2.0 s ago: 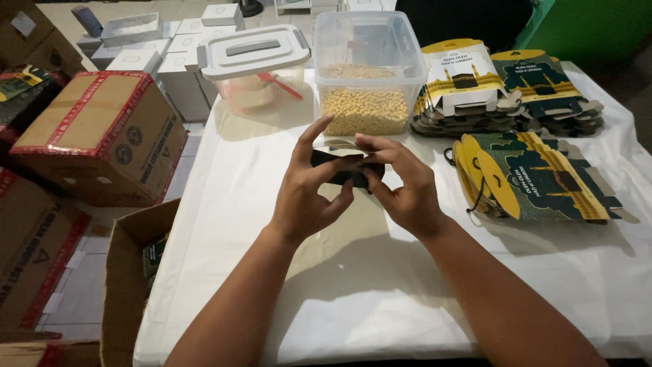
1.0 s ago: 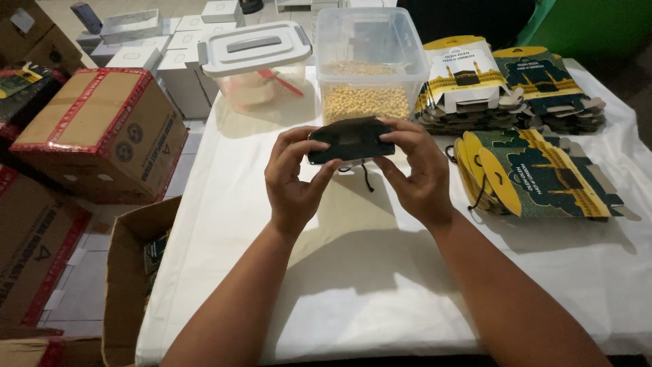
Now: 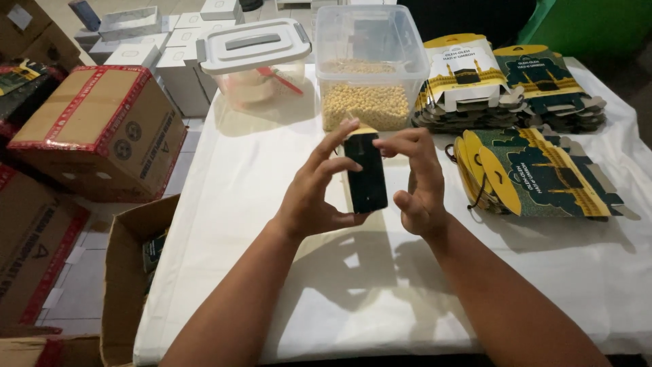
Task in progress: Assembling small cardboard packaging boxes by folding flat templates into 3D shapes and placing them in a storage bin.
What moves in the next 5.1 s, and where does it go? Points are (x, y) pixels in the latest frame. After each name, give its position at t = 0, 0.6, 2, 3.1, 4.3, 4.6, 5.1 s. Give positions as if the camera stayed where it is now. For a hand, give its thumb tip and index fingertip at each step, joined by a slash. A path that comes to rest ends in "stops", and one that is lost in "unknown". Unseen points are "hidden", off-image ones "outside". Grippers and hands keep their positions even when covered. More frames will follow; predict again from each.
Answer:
green and yellow cardboard gift box: (365, 170) (364, 165) (355, 156) (370, 112) (336, 150) (346, 155) (350, 161)
left hand: (378, 204)/(362, 168) (371, 197)/(351, 172) (357, 192)/(338, 153) (330, 150)/(315, 132) (353, 175)/(299, 107) (352, 180)/(313, 115) (365, 190)/(325, 115)
right hand: (398, 202)/(378, 143) (361, 177)/(391, 160) (358, 188)/(375, 152) (389, 146)/(433, 105) (374, 152)/(386, 132) (407, 139)/(405, 137) (388, 171)/(382, 152)

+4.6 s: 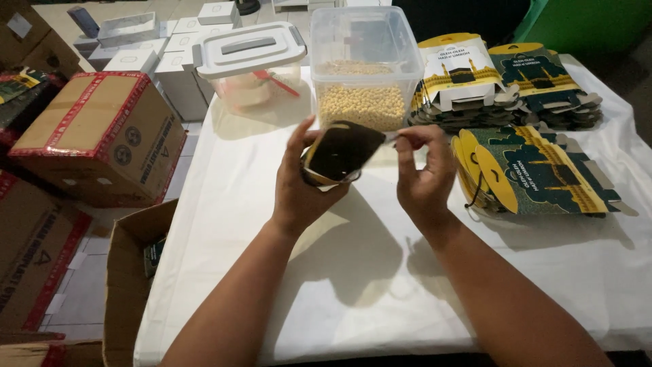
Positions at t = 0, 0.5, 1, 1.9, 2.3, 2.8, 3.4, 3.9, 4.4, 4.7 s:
green and yellow cardboard gift box: (341, 156) (345, 162) (340, 167) (340, 168) (337, 174) (343, 175) (346, 174) (343, 167) (155, 158) (83, 242)
left hand: (348, 181)/(307, 117) (361, 190)/(319, 116) (312, 160)/(322, 124) (318, 160)/(314, 148) (317, 157)/(313, 170) (302, 156)/(319, 175) (316, 153)/(320, 129) (343, 194)/(322, 155) (133, 189)/(101, 175) (57, 267)/(56, 267)
right hand: (401, 139)/(400, 137) (381, 171)/(376, 152) (360, 170)/(360, 152) (361, 175)/(383, 137) (346, 187)/(364, 162) (331, 208)/(339, 165) (376, 159)/(373, 150) (352, 196)/(346, 171) (347, 210)/(344, 187) (343, 212)/(340, 192)

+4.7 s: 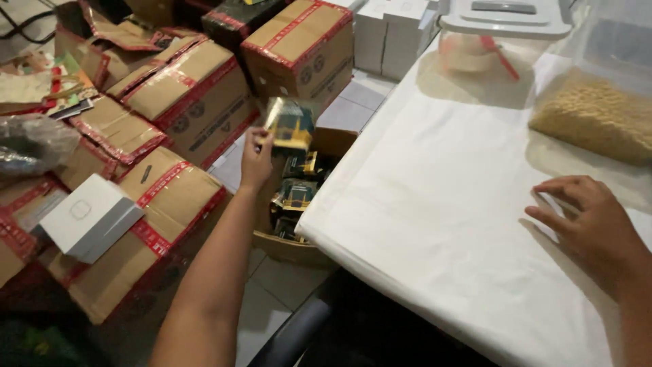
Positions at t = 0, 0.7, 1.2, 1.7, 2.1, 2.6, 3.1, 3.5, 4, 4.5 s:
green and yellow cardboard gift box: outside outside outside outside outside (601, 115) outside outside outside outside
left hand: (270, 136)/(267, 135) (453, 100)/(455, 88) (592, 219)/(597, 200) (594, 206)/(594, 196) (563, 150)/(580, 172) (543, 124)/(540, 127) (593, 223)/(594, 113) (587, 204)/(595, 121) (592, 187)/(611, 160) (587, 160)/(602, 146)
right hand: (529, 213)/(535, 193) (530, 222)/(546, 194) outside outside outside outside (575, 199)/(571, 148) (637, 183)/outside (635, 192)/outside outside

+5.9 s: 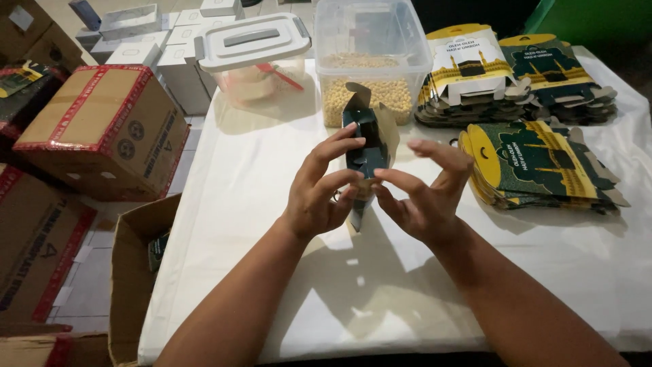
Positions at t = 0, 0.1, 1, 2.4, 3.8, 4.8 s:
left hand: (360, 190)/(364, 174) (359, 188)/(362, 175) (340, 180)/(299, 116) (366, 184)/(373, 177) (363, 172)/(368, 163) (368, 174)/(375, 153)
right hand: (372, 179)/(378, 171) (371, 178)/(380, 171) (372, 178)/(395, 159) (378, 180)/(377, 174) (366, 173)/(381, 160) (373, 170)/(380, 174)

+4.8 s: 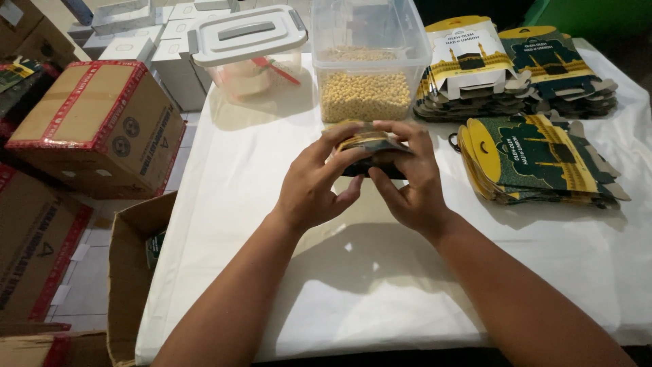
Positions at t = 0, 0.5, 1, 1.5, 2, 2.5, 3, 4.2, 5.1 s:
green and yellow cardboard gift box: (369, 151) (357, 155) (356, 151) (346, 155) (357, 137) (352, 147) (370, 167) (367, 160) (364, 153)
left hand: (365, 170)/(371, 148) (361, 167)/(361, 153) (363, 172)/(361, 159) (360, 162)/(348, 154) (343, 156)/(329, 130) (349, 181)/(330, 126) (376, 205)/(370, 176) (375, 197)/(358, 169) (370, 197)/(350, 143)
right hand: (370, 166)/(377, 170) (376, 164)/(367, 141) (370, 161)/(368, 154) (361, 168)/(363, 147) (377, 155)/(390, 131) (354, 209)/(370, 158) (390, 200)/(387, 140) (377, 162)/(399, 158) (361, 192)/(389, 123)

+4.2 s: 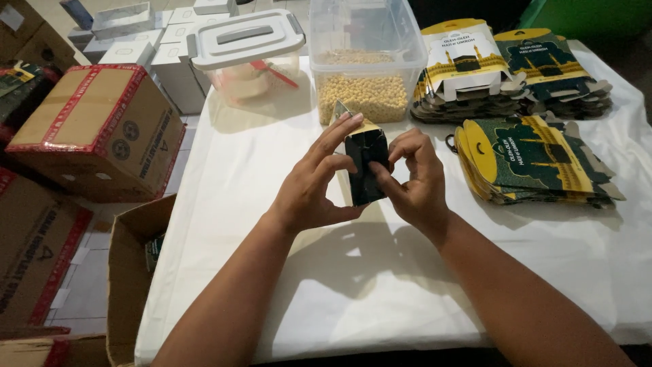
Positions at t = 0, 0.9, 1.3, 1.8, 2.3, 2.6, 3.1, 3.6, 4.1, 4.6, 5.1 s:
green and yellow cardboard gift box: (365, 161) (361, 154) (358, 154) (358, 130) (375, 131) (359, 153) (338, 144) (360, 164) (348, 162) stops
left hand: (373, 198)/(356, 170) (367, 198)/(348, 144) (362, 185)/(347, 147) (335, 149)/(307, 120) (343, 156)/(294, 109) (370, 184)/(314, 105) (363, 177)/(304, 108) (355, 191)/(344, 125) (326, 162)/(331, 119) (318, 149)/(330, 129) (323, 148)/(325, 141)
right hand: (375, 164)/(396, 159) (359, 193)/(385, 125) (356, 182)/(377, 149) (381, 139)/(441, 104) (391, 138)/(433, 105) (365, 173)/(403, 111) (378, 151)/(390, 135) (389, 165)/(373, 161) (382, 156)/(375, 146) (376, 161)/(383, 142) (376, 159)/(380, 136)

